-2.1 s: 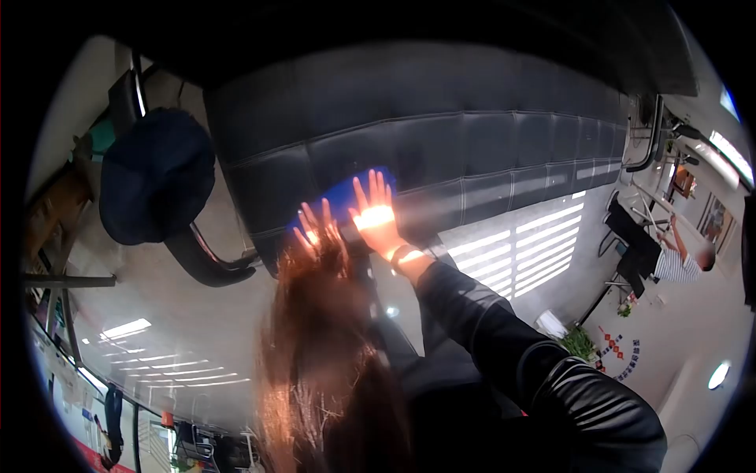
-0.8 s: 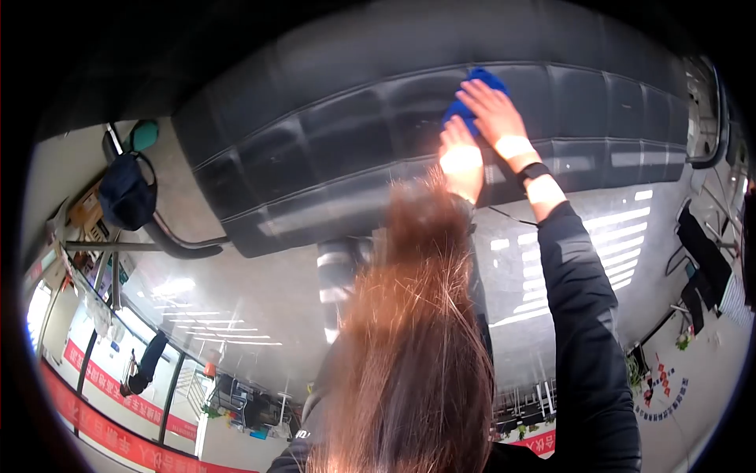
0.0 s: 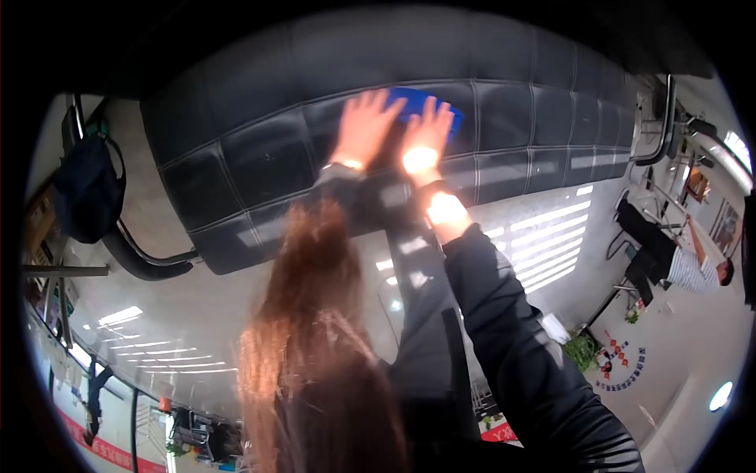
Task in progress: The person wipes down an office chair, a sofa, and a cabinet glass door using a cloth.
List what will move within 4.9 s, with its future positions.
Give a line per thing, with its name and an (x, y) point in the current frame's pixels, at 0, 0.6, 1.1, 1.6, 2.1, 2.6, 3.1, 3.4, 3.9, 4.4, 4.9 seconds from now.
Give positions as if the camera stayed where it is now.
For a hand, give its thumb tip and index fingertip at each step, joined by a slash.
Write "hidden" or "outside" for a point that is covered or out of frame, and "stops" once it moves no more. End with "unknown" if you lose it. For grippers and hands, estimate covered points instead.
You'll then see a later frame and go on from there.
blue cloth: (416, 106) (183, 213) (287, 142) (545, 164) (485, 173) (222, 237) (246, 250) (401, 184) (539, 171) (395, 192) (210, 260)
left hand: (387, 115)/(403, 94) (196, 243)/(179, 230) (310, 183)/(286, 168) (535, 176)/(535, 162) (468, 181)/(481, 169) (217, 261)/(214, 240) (273, 261)/(255, 258) (412, 211)/(398, 192) (529, 178)/(531, 166) (375, 205)/(386, 187) (219, 278)/(205, 262)
right hand: (412, 112)/(428, 95) (183, 232)/(168, 212) (291, 164)/(280, 142) (546, 173)/(550, 161) (483, 181)/(498, 168) (234, 241)/(227, 220) (251, 262)/(241, 256) (416, 184)/(401, 174) (539, 177)/(547, 166) (398, 198)/(415, 180) (221, 257)/(214, 247)

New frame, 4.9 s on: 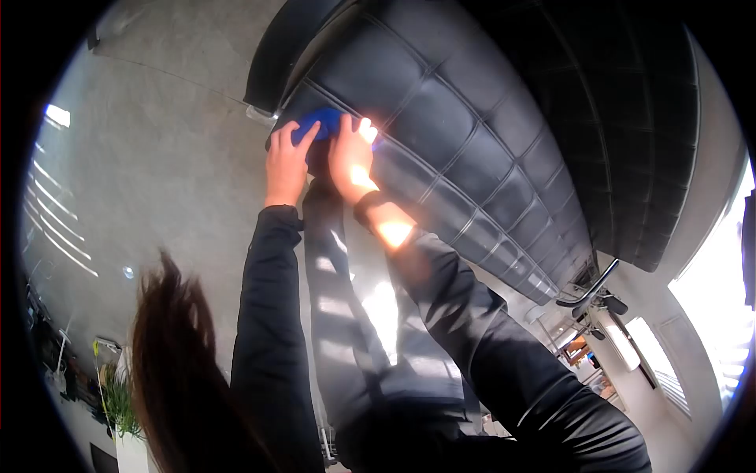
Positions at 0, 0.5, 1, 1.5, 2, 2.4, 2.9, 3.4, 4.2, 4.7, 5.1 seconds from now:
blue cloth: (321, 124) (397, 153) (555, 243) (538, 252) (509, 80) (375, 39) (523, 82) (569, 219) (515, 150) (432, 81) (525, 154)
left hand: (298, 149)/(322, 120) (381, 182)/(377, 162) (548, 245)/(553, 239) (538, 247)/(542, 246) (481, 79)/(508, 74) (372, 48)/(375, 24) (510, 114)/(517, 89) (557, 225)/(565, 217) (494, 139)/(516, 140) (403, 96)/(417, 76) (507, 172)/(514, 154)
right hand: (336, 135)/(344, 120) (413, 156)/(408, 149) (551, 248)/(557, 240) (531, 252)/(538, 251) (509, 91)/(519, 79) (385, 7)/(374, 1) (528, 87)/(524, 76) (567, 226)/(574, 216) (508, 162)/(520, 153) (448, 92)/(443, 74) (530, 166)/(532, 154)

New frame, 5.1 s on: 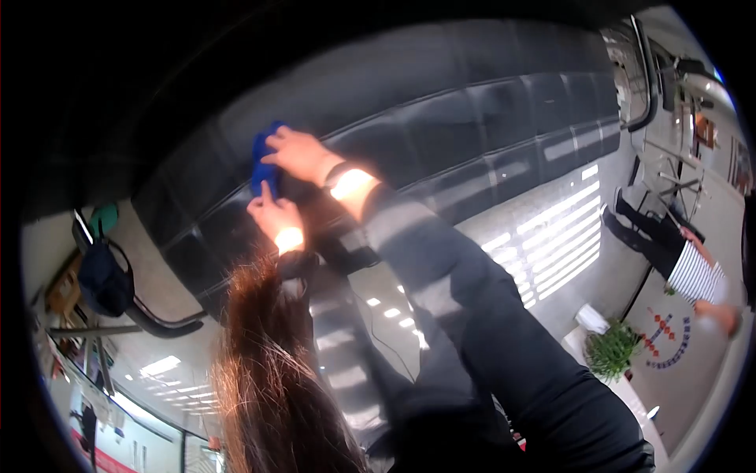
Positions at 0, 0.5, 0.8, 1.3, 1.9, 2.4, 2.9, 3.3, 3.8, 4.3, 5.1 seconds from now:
blue cloth: (265, 163) (536, 131) (528, 153) (342, 198) (414, 195) (603, 130) (569, 150) (440, 212) (439, 225) (594, 152) (606, 131)
left hand: (281, 196)/(264, 177) (520, 154)/(525, 134) (513, 164)/(521, 150) (317, 236)/(325, 207) (431, 220)/(411, 217) (598, 139)/(596, 132) (562, 162)/(569, 149) (420, 238)/(427, 214) (444, 242)/(425, 240) (587, 173)/(587, 160) (600, 145)/(603, 133)
right hand: (281, 160)/(264, 157) (542, 142)/(540, 123) (529, 163)/(532, 147) (355, 205)/(345, 185) (432, 199)/(422, 196) (605, 137)/(604, 125) (567, 156)/(570, 146) (453, 219)/(451, 198) (457, 228)/(439, 223) (603, 160)/(596, 149) (602, 135)/(607, 120)

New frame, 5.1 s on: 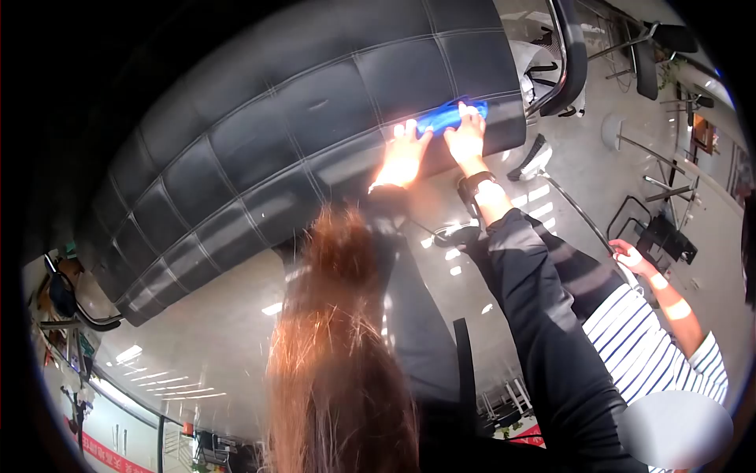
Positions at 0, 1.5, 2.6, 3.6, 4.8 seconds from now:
blue cloth: (446, 119) (501, 173) outside hidden (109, 338)
left hand: (419, 146)/(429, 125) (252, 382)/(251, 376) outside/(121, 451) outside (110, 343)/(106, 339)
right hand: (446, 126)/(460, 100) (503, 178)/(489, 183) outside outside (105, 326)/(95, 319)

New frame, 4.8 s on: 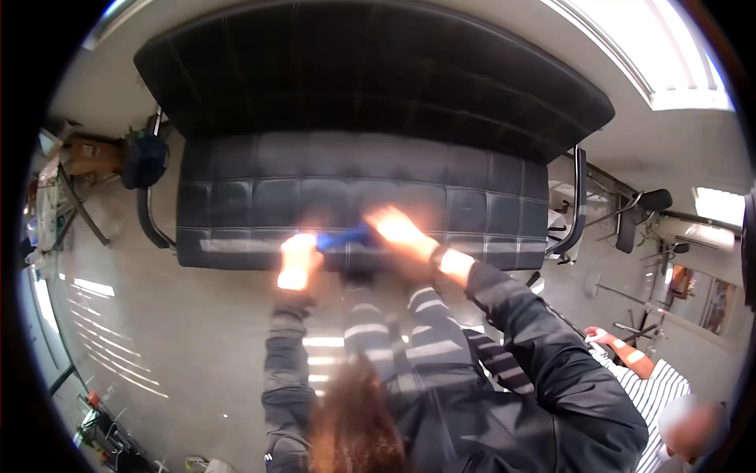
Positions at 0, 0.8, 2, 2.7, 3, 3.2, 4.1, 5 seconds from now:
blue cloth: (341, 239) (317, 206) (544, 247) (436, 224) (360, 243) (355, 249) (540, 228) (486, 254)
left hand: (315, 245)/(312, 238) (325, 236)/(311, 217) (535, 252)/(540, 245) (416, 234)/(428, 223) (350, 273)/(351, 251) (367, 279)/(352, 263) (529, 239)/(536, 231) (469, 254)/(481, 250)
right hand: (378, 228)/(365, 216) (337, 202)/(325, 196) (545, 258)/(550, 250) (437, 238)/(443, 226) (365, 255)/(365, 246) (366, 258)/(364, 250) (546, 244)/(547, 232) (478, 268)/(488, 259)

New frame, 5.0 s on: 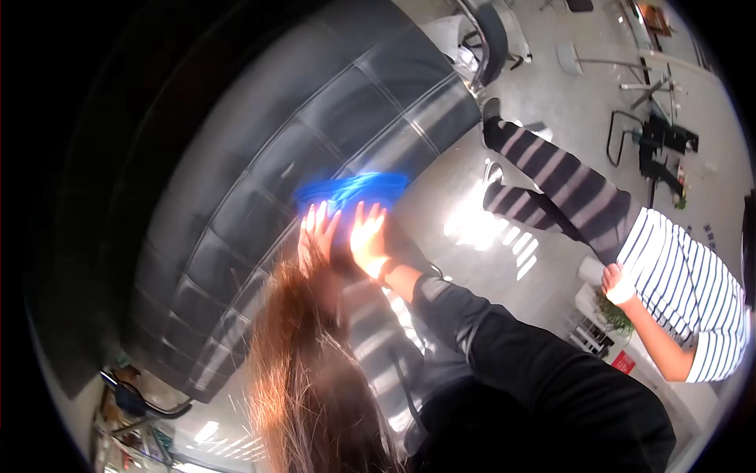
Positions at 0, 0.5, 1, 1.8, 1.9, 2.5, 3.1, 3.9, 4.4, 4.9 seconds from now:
blue cloth: (351, 199) (261, 305) (265, 304) (450, 95) (449, 99) (330, 97) (179, 287) (201, 186) (365, 35) (416, 110)
left hand: (325, 229)/(337, 205) (272, 335)/(263, 314) (295, 318)/(271, 311) (456, 116)/(451, 97) (455, 120)/(452, 98) (300, 129)/(305, 105) (206, 297)/(189, 294) (234, 193)/(214, 187) (365, 70)/(360, 47) (395, 137)/(401, 117)
right hand: (359, 225)/(363, 200) (277, 317)/(267, 302) (281, 314)/(274, 304) (482, 110)/(465, 90) (477, 119)/(466, 95) (332, 119)/(328, 91) (186, 285)/(176, 285) (210, 167)/(196, 175) (394, 45)/(374, 25) (435, 128)/(424, 102)

